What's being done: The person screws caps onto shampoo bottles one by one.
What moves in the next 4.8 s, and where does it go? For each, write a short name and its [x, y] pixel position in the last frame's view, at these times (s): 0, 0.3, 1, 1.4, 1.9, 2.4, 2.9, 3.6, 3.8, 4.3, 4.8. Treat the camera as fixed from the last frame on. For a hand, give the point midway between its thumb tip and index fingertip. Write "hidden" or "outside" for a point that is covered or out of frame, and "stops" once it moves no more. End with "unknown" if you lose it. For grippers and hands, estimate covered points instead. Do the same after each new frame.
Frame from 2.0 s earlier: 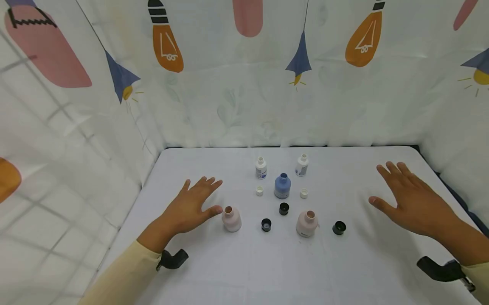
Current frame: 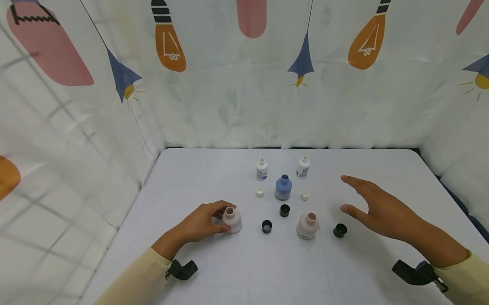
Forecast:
right hand: [337, 195] [331, 196] [316, 199] [308, 201] [299, 205] [287, 208] [279, 212] [271, 219] [268, 221] [261, 228] [258, 231]

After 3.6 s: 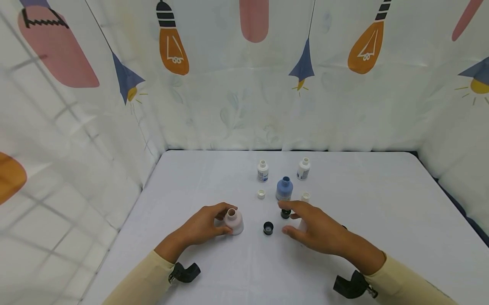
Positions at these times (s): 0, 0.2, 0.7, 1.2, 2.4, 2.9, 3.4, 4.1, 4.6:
black bottle cap: [268, 228] [268, 228] [268, 228] [268, 228] [268, 227] [268, 227] [267, 225] [267, 219] [265, 217]
right hand: [273, 219] [270, 222] [263, 229] [260, 232] [257, 230] [258, 229] [257, 229] [256, 223] [256, 221]

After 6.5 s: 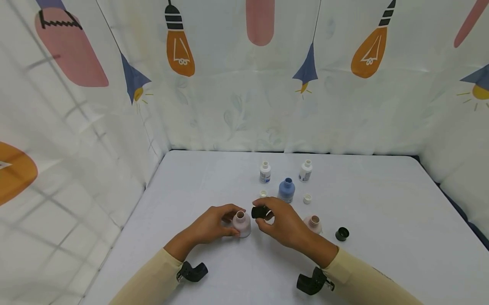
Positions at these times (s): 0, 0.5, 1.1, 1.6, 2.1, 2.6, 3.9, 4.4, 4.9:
black bottle cap: [259, 213] [256, 213] [253, 212] [248, 212] [245, 212] [243, 212] stops
right hand: [248, 216] [246, 217] [241, 217] [238, 216] [235, 216] [234, 215] [229, 219] [231, 217] [231, 213]

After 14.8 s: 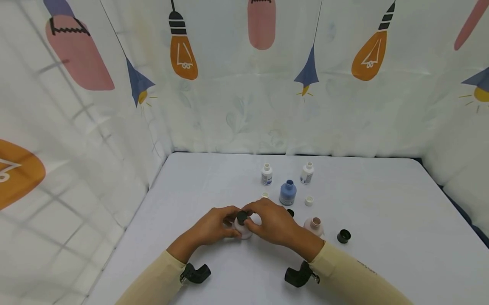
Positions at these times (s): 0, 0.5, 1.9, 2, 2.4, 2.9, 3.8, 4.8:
pale pink shampoo bottle: [244, 226] [244, 226] [242, 223] [241, 221] [237, 212] [232, 205] [224, 192] [217, 183]
black bottle cap: [241, 217] [242, 217] [239, 213] [239, 210] [235, 202] [229, 194] [220, 182] [215, 173]
left hand: [236, 229] [235, 229] [233, 224] [232, 221] [229, 212] [224, 205] [214, 192] [208, 182]
right hand: [235, 219] [233, 220] [267, 221] [271, 221] [291, 220] [311, 220] [330, 225] [333, 227]

